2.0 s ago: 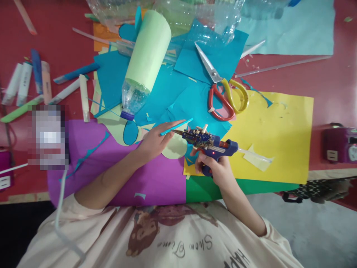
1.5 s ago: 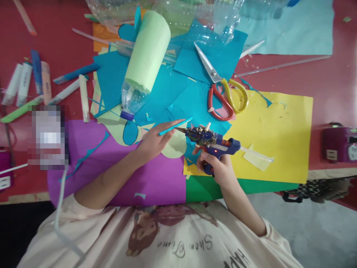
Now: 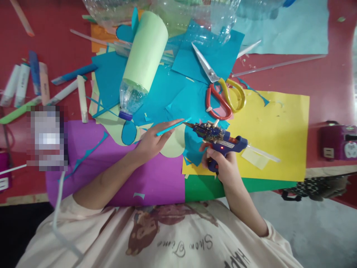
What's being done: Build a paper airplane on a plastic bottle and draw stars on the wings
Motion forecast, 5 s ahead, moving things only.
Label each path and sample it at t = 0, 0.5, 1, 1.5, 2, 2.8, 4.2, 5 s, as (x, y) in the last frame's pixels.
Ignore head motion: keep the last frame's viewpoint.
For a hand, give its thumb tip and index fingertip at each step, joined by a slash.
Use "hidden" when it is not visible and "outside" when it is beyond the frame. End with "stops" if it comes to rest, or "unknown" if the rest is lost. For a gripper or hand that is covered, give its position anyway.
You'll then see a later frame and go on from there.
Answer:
dark blue hot glue gun: (220, 139) (224, 139) (226, 138) (227, 138) (228, 138) (307, 123) (298, 127) (298, 127)
plastic bottle airplane body wrapped in green paper: (143, 64) (143, 64) (143, 64) (143, 64) (143, 64) (143, 64) (143, 64) (191, 79)
light green paper wing with blue edge: (172, 140) (173, 140) (173, 140) (173, 140) (173, 140) (175, 140) (200, 115) (206, 113)
left hand: (177, 130)/(183, 121) (176, 129)/(183, 121) (176, 130)/(183, 121) (176, 130)/(183, 121) (176, 131)/(184, 121) (172, 130)/(168, 142) (137, 107)/(150, 108) (164, 123)/(169, 108)
right hand: (206, 150)/(211, 156) (209, 149)/(215, 155) (210, 148)/(216, 155) (212, 147)/(218, 155) (212, 147)/(216, 155) (296, 130)/(294, 134) (206, 104)/(202, 105) (212, 97)/(208, 100)

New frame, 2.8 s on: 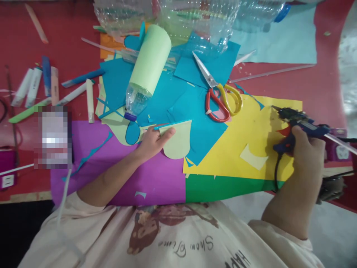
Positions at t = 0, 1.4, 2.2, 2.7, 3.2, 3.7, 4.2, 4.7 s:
dark blue hot glue gun: (300, 125) (289, 128) stops
plastic bottle airplane body wrapped in green paper: (147, 71) (147, 71) (192, 83) (180, 86) (171, 97) (171, 109) (171, 110) (173, 121)
light green paper wing with blue edge: (177, 140) (201, 117) (206, 115) (197, 122) (198, 129) (212, 141) (217, 126) hidden
left hand: (175, 130)/(170, 142) (144, 108)/(154, 110) (167, 124)/(172, 110) (162, 117)/(167, 113) (169, 132)/(174, 108) (174, 144)/(180, 119) (174, 142)/(183, 117) (175, 149)/(184, 127)
right hand: (291, 132)/(289, 135) (206, 106)/(202, 107) (212, 100)/(208, 103) (202, 113)/(194, 109) (199, 121)/(187, 117) (209, 135)/(201, 135) (216, 116)/(207, 115) unknown

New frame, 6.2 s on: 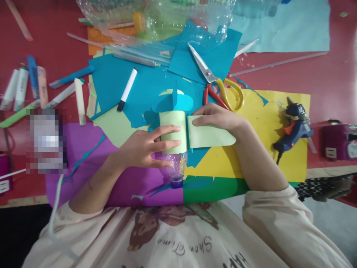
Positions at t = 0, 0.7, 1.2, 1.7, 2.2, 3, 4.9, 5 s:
plastic bottle airplane body wrapped in green paper: (173, 136) (173, 135) (173, 135) (173, 135) (174, 135) (173, 135) (173, 132) (171, 123)
light green paper wing with blue edge: (209, 133) (208, 133) (208, 133) (208, 133) (208, 133) (207, 134) (209, 128) (210, 123)
left hand: (173, 166)/(177, 144) (173, 166)/(178, 144) (174, 165)/(177, 144) (173, 166)/(178, 144) (173, 166)/(178, 144) (173, 166)/(178, 144) (174, 161)/(177, 140) (172, 152)/(175, 132)
right hand: (190, 125)/(190, 128) (188, 125)/(189, 128) (188, 124)/(189, 128) (188, 124)/(189, 128) (188, 124)/(188, 128) (185, 125)/(189, 128) (193, 108)/(198, 122) unknown

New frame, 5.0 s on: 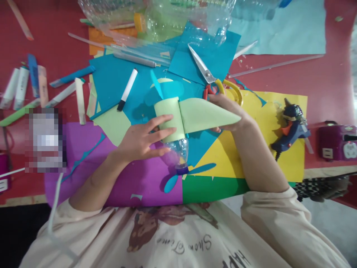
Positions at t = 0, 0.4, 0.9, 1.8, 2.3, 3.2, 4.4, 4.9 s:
plastic bottle airplane body wrapped in green paper: (170, 123) (170, 118) (170, 118) (171, 118) (173, 121) (171, 116) (174, 101) (174, 75)
light green paper wing with blue edge: (209, 123) (212, 100) (205, 107) (207, 107) (212, 109) (210, 106) (196, 95) (196, 95)
light green paper wing with blue edge: (113, 125) (113, 125) (113, 125) (113, 125) (113, 125) (113, 125) (102, 100) (139, 118)
left hand: (172, 151)/(175, 132) (172, 145)/(176, 126) (171, 146)/(180, 123) (171, 146)/(180, 124) (172, 149)/(180, 129) (167, 137)/(175, 116) (81, 92)/(74, 86) (142, 125)/(155, 129)

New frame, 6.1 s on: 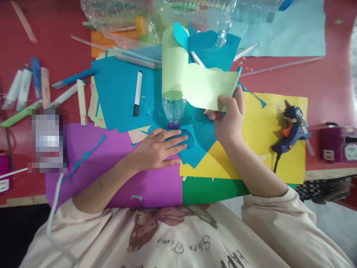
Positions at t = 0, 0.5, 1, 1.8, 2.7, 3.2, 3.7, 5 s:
dark blue hot glue gun: (293, 128) (293, 128) (293, 128) (293, 128) (293, 129) (322, 129) (265, 137) (200, 156)
plastic bottle airplane body wrapped in green paper: (175, 77) (151, 72) (167, 80) stops
light green paper wing with blue edge: (211, 88) (179, 131) (178, 155) (169, 149) (172, 149) (172, 154) (174, 154) (175, 154)
left hand: (180, 158)/(186, 148) (150, 125)/(155, 124) (182, 151)/(179, 151) (168, 134)/(164, 145) (175, 138)/(173, 146) (174, 143)/(169, 151) (177, 143)/(158, 154) (169, 141)/(175, 143)
right hand: (219, 93)/(210, 87) (192, 114)/(193, 121) (176, 140)/(192, 144) (183, 128)/(188, 136) (285, 139)/(291, 152) (298, 148)/(300, 145) (246, 151)/(241, 146) (193, 169)/(191, 174)

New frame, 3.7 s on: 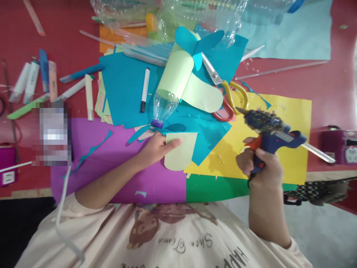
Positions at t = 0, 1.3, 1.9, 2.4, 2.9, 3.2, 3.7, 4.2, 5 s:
dark blue hot glue gun: (272, 136) (207, 153) (210, 152) (214, 151) (217, 150) (218, 150) (220, 149) (223, 148) (229, 148)
left hand: (184, 140)/(163, 151) (174, 138)/(179, 141) (174, 140)/(176, 142) (176, 138)/(174, 144) (179, 137)/(175, 146) (180, 138)/(175, 146) (181, 138)/(176, 146) (182, 138)/(181, 138) (182, 138)/(182, 136)
right hand: (251, 150)/(246, 145) (200, 166)/(196, 171) (203, 165)/(199, 171) (204, 164)/(202, 171) (207, 162)/(204, 169) (210, 161)/(206, 170) (212, 160)/(208, 170) (213, 160)/(211, 171) (218, 158)/(215, 169)

